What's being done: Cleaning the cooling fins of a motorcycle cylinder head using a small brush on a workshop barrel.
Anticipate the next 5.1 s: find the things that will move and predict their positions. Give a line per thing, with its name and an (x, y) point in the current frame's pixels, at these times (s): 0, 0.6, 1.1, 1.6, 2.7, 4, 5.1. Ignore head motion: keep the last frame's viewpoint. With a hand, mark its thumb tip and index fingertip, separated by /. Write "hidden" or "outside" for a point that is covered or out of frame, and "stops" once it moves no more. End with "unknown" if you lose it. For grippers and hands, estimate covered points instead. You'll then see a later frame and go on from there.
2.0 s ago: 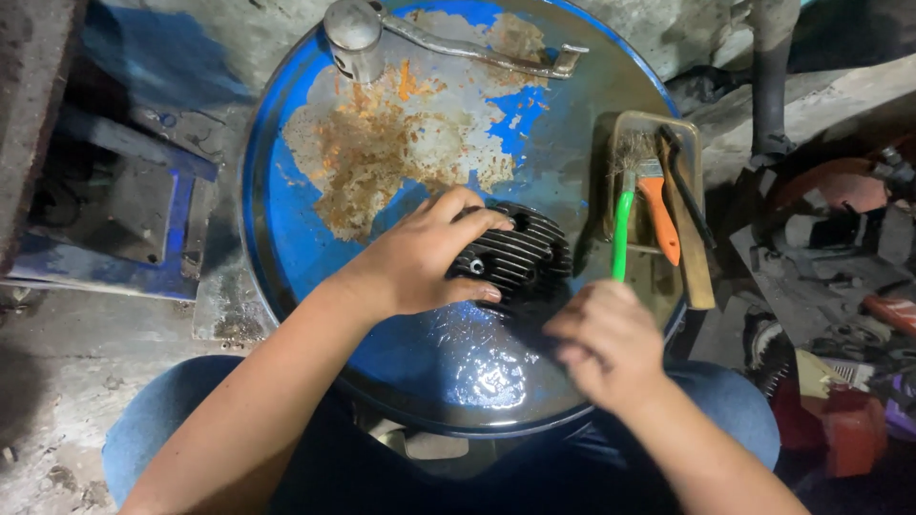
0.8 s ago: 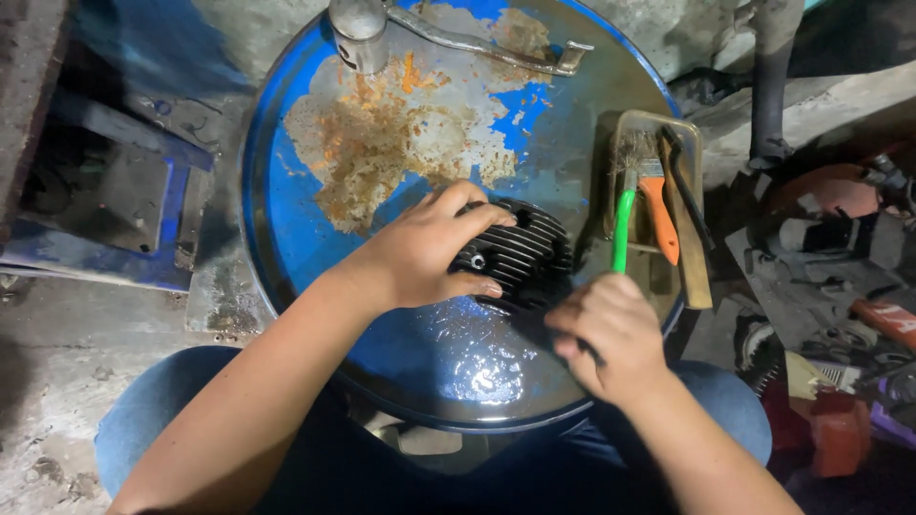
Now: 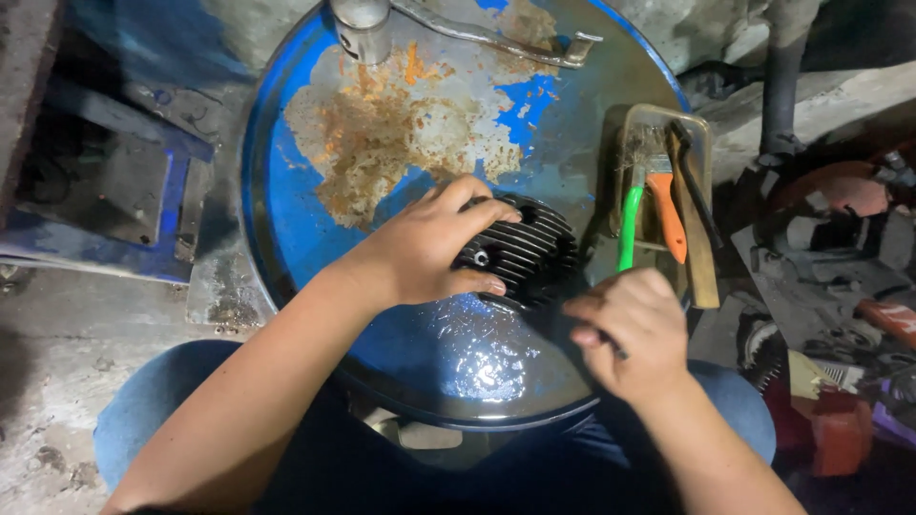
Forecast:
small black brush: (570, 316) (547, 338) (546, 347) (577, 321) (547, 327) (557, 313) (538, 322)
right hand: (581, 341)/(568, 312) (558, 374)/(548, 342) (547, 379)/(547, 342) (590, 351)/(572, 321) (545, 354)/(546, 329) (560, 338)/(566, 308) (524, 370)/(525, 336)

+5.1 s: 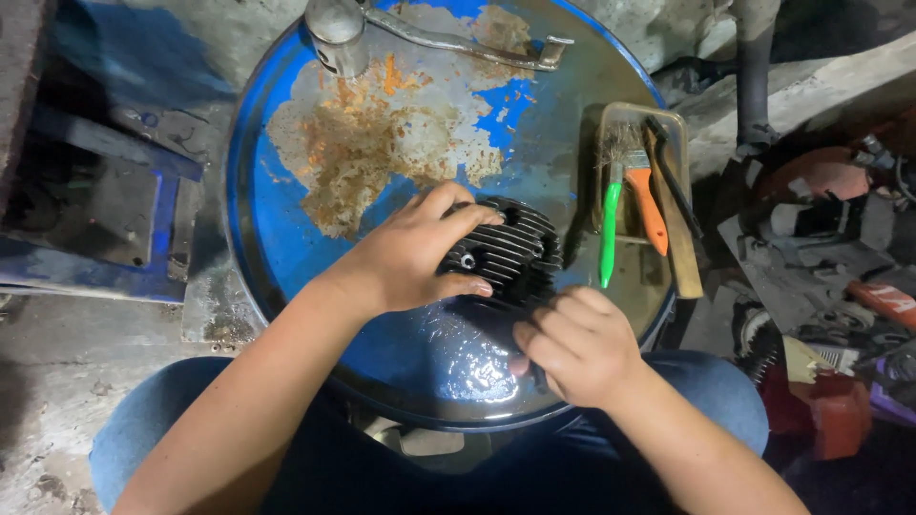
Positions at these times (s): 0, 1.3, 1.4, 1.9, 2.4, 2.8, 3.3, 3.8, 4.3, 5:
small black brush: (524, 320) (527, 298) (538, 291) (536, 291) (542, 299) (550, 286) stops
left hand: (495, 292)/(492, 223) (496, 294)/(505, 226) (497, 293)/(506, 226) (494, 289)/(508, 221) stops
right hand: (512, 369)/(513, 336) (520, 374)/(520, 337) (528, 326)/(537, 304) (515, 340)/(525, 336) (517, 342)/(527, 331) (538, 339)/(539, 318) (531, 324)/(536, 310) (538, 325)/(545, 313) (537, 325)/(537, 312) (533, 323)/(534, 308)

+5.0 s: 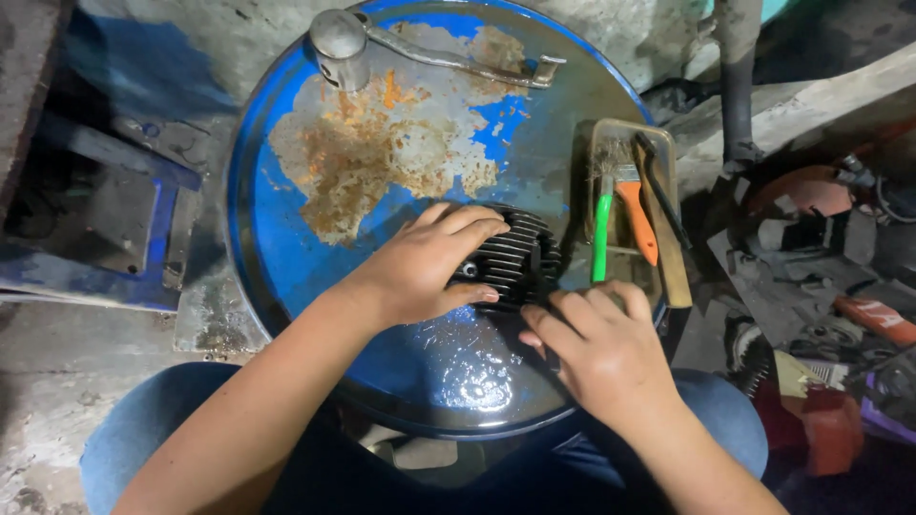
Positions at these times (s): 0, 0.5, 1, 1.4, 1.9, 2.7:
small black brush: (538, 292) (551, 286) (546, 311) (538, 310) (539, 330) (534, 337)
right hand: (527, 330)/(528, 315) (542, 310)/(542, 292) (549, 333)/(541, 316) (543, 335)/(539, 317) (543, 356)/(537, 328) (532, 360)/(528, 337)

